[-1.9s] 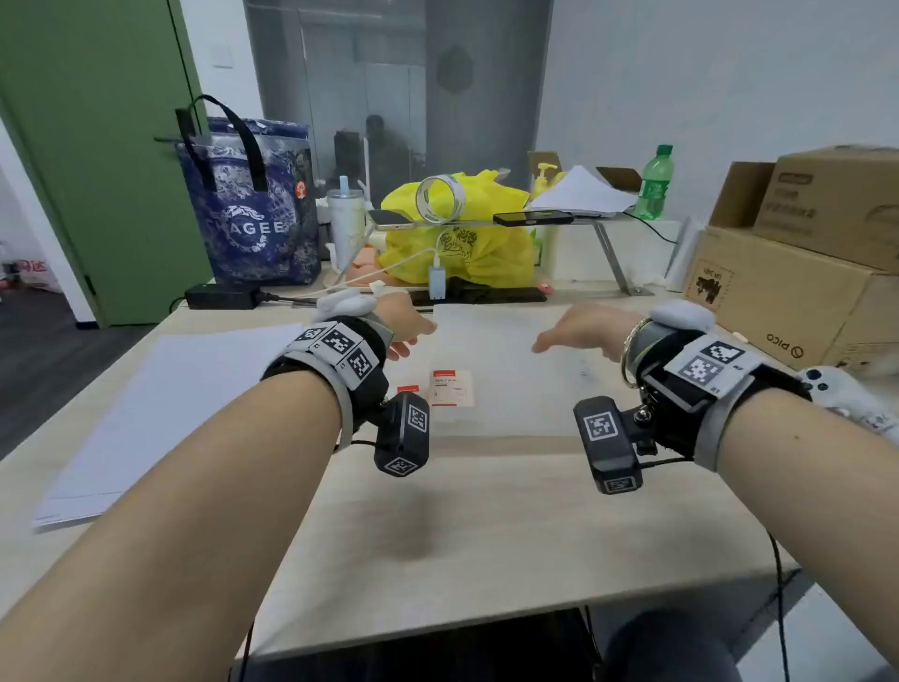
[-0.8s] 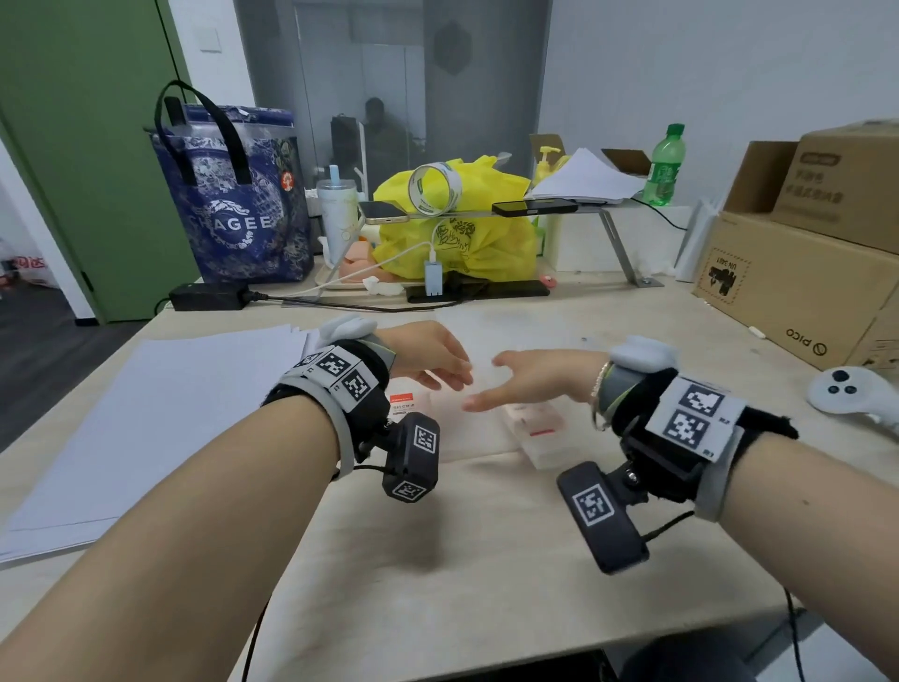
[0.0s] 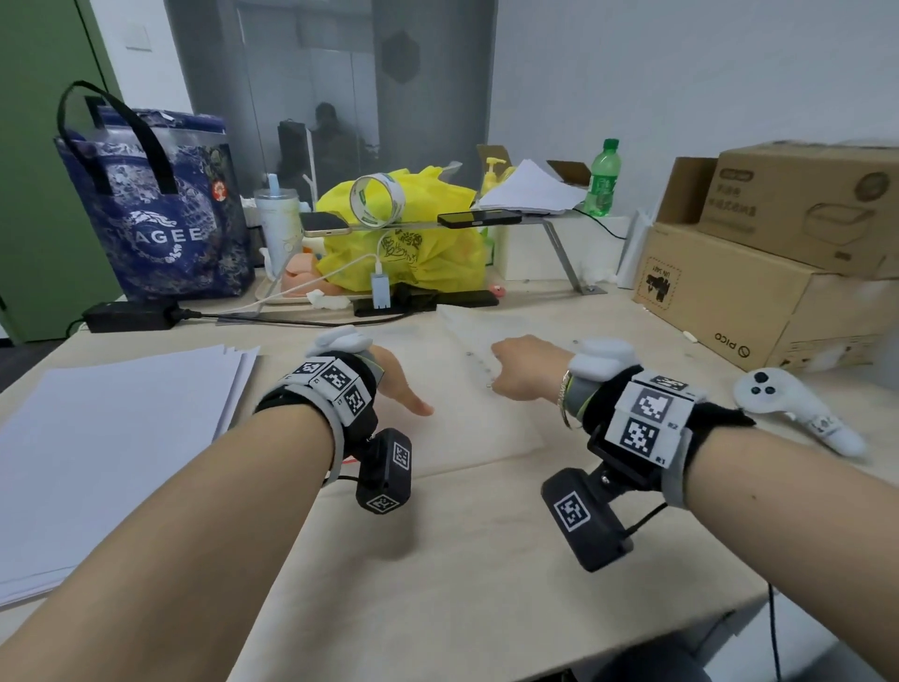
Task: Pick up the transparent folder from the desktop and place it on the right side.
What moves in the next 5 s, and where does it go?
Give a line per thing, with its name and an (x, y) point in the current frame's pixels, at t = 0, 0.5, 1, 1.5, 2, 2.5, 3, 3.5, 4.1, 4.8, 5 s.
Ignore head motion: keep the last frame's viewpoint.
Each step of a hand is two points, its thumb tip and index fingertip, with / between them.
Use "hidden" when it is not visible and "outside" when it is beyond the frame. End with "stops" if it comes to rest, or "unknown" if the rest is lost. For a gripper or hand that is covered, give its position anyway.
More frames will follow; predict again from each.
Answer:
transparent folder with metal clip: (531, 359) (596, 332) (595, 327) (616, 354) stops
transparent folder with metal clip: (442, 397) (442, 397) (442, 397) (442, 397) (442, 393) (464, 369) (576, 358) (590, 357) (507, 337) (393, 402) (385, 417)
left hand: (429, 405)/(390, 368) (439, 419)/(391, 386) (443, 416)/(390, 388) (403, 388)/(367, 368) (379, 398)/(340, 390) (426, 392)/(383, 384) (561, 394)/(512, 384) (583, 403)/(543, 398) (484, 210)/(481, 251) (283, 390)/(282, 379) (287, 417)/(279, 401)
right hand: (499, 372)/(503, 367) (558, 378)/(566, 374) (560, 373)/(572, 363) (520, 360)/(541, 349) (477, 407)/(511, 402) (514, 369)/(536, 353) (642, 335)/(661, 292) (669, 305)/(669, 279) (522, 163)/(493, 238) (424, 418)/(441, 396) (422, 430)/(436, 401)

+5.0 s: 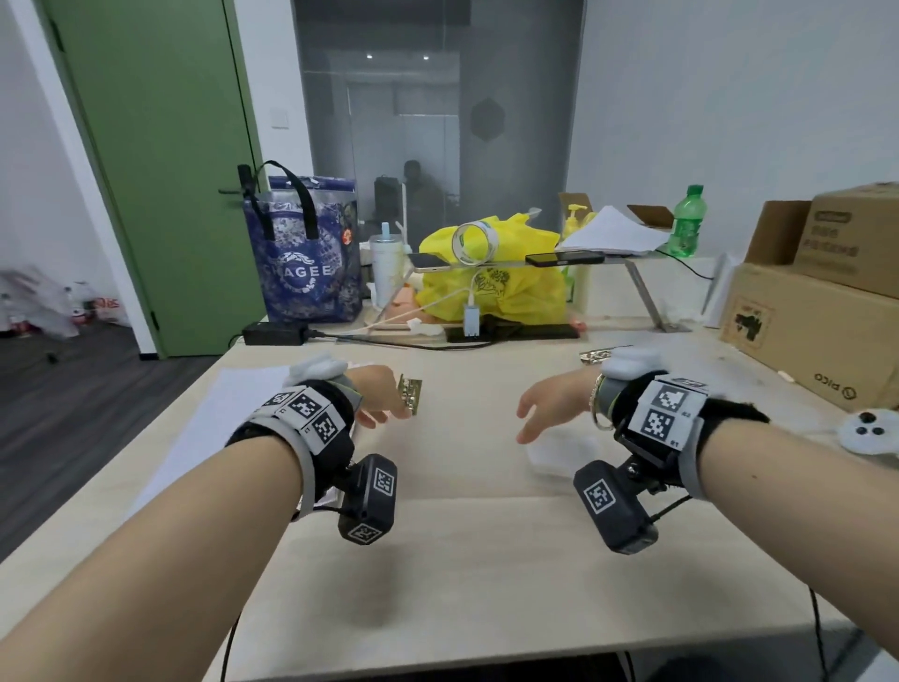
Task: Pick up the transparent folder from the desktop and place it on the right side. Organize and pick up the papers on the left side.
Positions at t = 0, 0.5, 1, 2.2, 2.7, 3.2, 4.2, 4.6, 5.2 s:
stack of white papers: (225, 415) (225, 415) (225, 415) (225, 415) (225, 415) (225, 415) (285, 435) (300, 439) (307, 436)
left hand: (405, 414)/(398, 401) (425, 446)/(388, 440) (446, 454)/(400, 445) (446, 463)/(400, 446) unknown
right hand: (518, 433)/(527, 413) (502, 456)/(527, 415) (506, 454)/(525, 406) (507, 455)/(523, 405) (511, 460)/(524, 411) (514, 460)/(523, 411) (338, 429)/(360, 417) (342, 429)/(356, 412) (350, 413)/(357, 414)

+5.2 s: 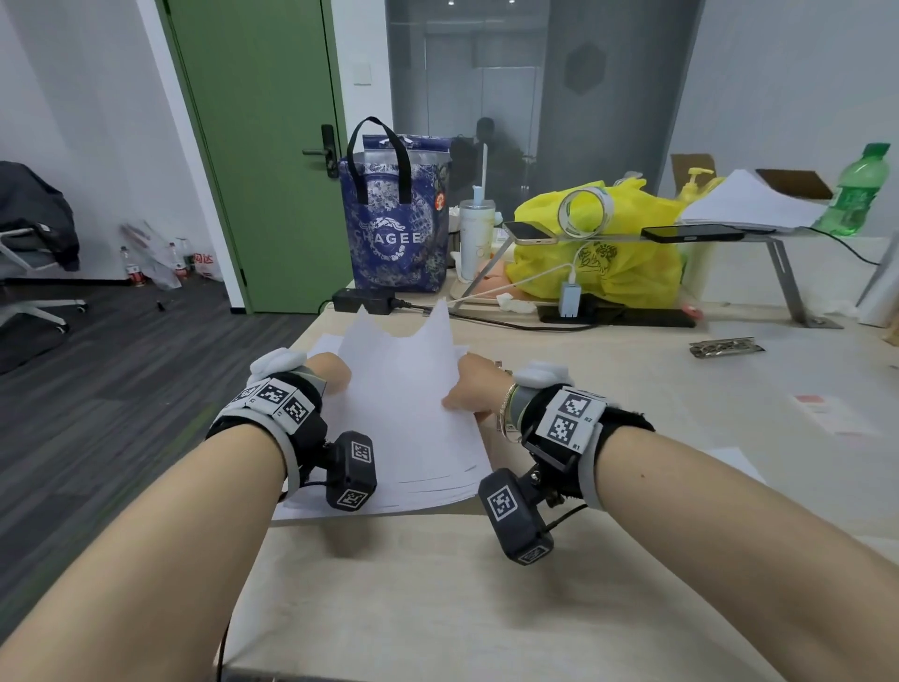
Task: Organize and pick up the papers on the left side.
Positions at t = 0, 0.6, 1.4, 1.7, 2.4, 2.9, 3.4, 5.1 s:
stack of white papers: (403, 415) (443, 368) (586, 314) (622, 307) (657, 294) (652, 291) (644, 289) (589, 398)
left hand: (331, 373)/(335, 374) (403, 341)/(376, 339) (525, 304)/(517, 297) (556, 323)/(551, 311) (603, 270)/(588, 264) (569, 272)/(562, 260) (559, 291)/(544, 273) (497, 368)/(491, 370)
right hand: (451, 397)/(459, 399) (499, 361)/(484, 349) (667, 336)/(666, 317) (708, 335)/(706, 312) (734, 266)/(764, 259) (741, 260)/(758, 249) (760, 262)/(770, 259) (658, 374)/(658, 378)

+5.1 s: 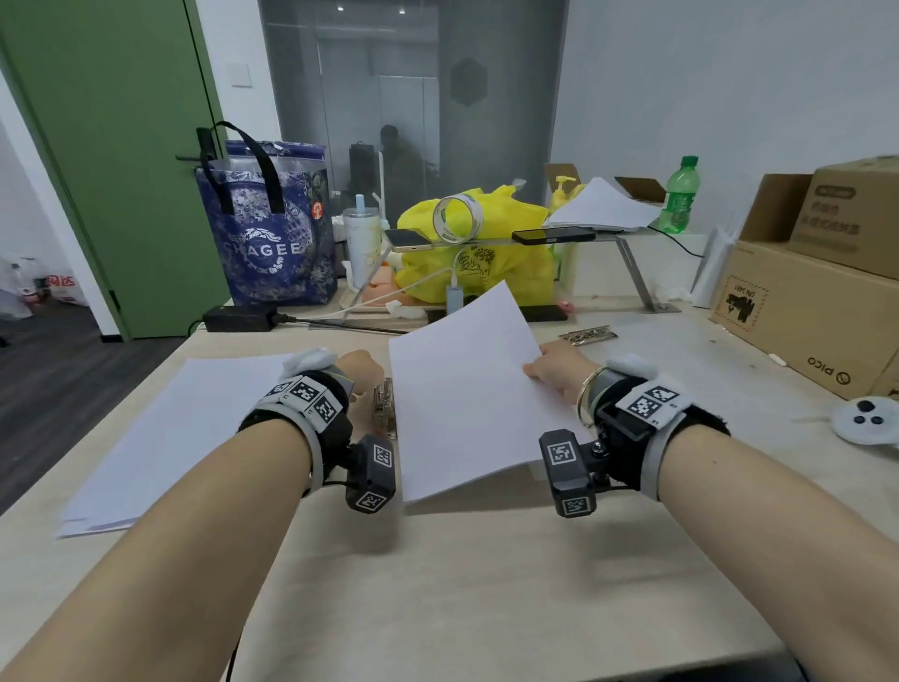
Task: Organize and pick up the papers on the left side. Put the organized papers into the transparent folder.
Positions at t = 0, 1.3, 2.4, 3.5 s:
stack of white papers: (471, 397) (461, 419) (452, 420) (452, 420)
stack of white papers: (183, 429) (183, 429) (183, 429) (246, 423)
left hand: (374, 377)/(372, 379) (379, 396)/(374, 398) (394, 428)/(347, 434) (232, 406)/(190, 409)
right hand: (524, 367)/(524, 371) (518, 383)/(517, 389) (495, 429)/(527, 401) (371, 388)/(385, 385)

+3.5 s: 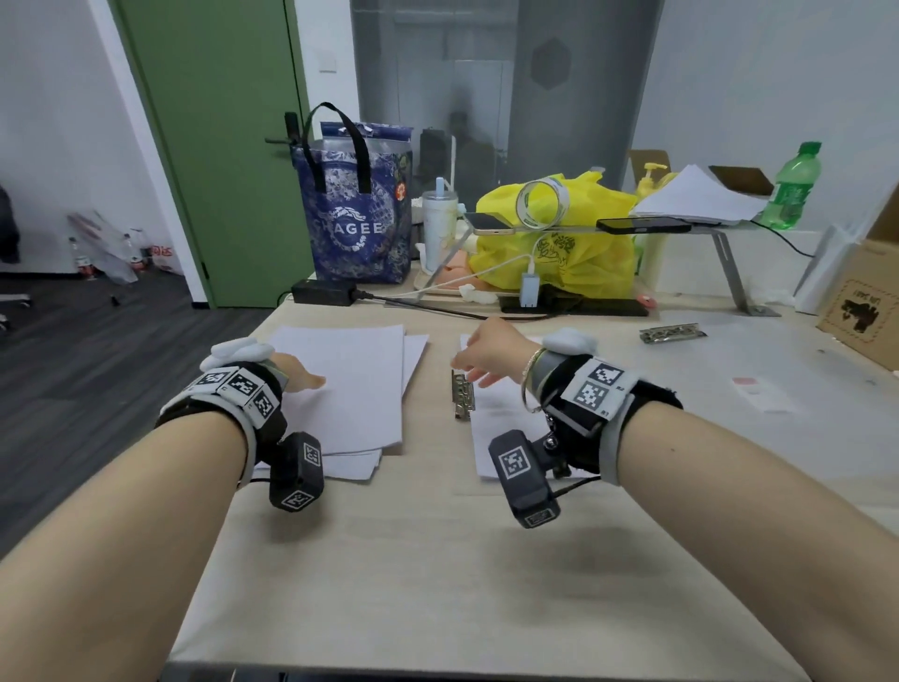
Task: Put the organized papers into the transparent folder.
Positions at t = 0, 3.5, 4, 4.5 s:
transparent folder with metal clip: (534, 411) hidden (418, 390) (418, 390)
stack of white papers: (513, 408) hidden (436, 380) (436, 380)
stack of white papers: (340, 387) (560, 383) (579, 328) (627, 276)
right hand: (455, 366)/(467, 365) (612, 381)/(610, 376) (626, 347)/(615, 328) (684, 307)/(672, 293)

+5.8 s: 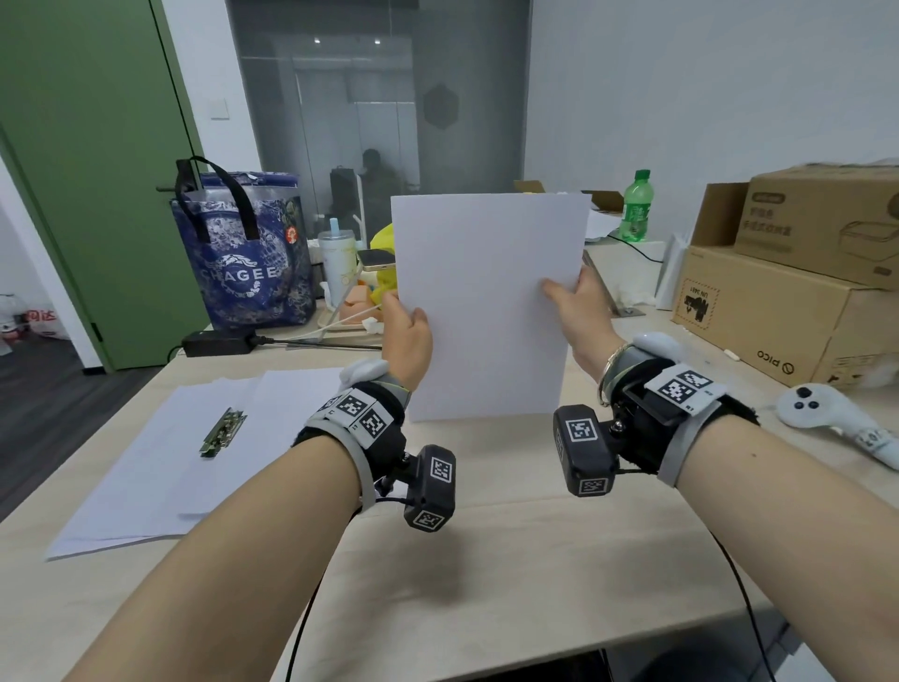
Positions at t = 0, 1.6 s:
transparent folder with metal clip: (653, 354) (538, 393)
stack of white papers: (486, 307) (360, 405)
left hand: (413, 311)/(404, 299) (306, 379)/(291, 383)
right hand: (545, 278)/(555, 266) (476, 384)/(482, 376)

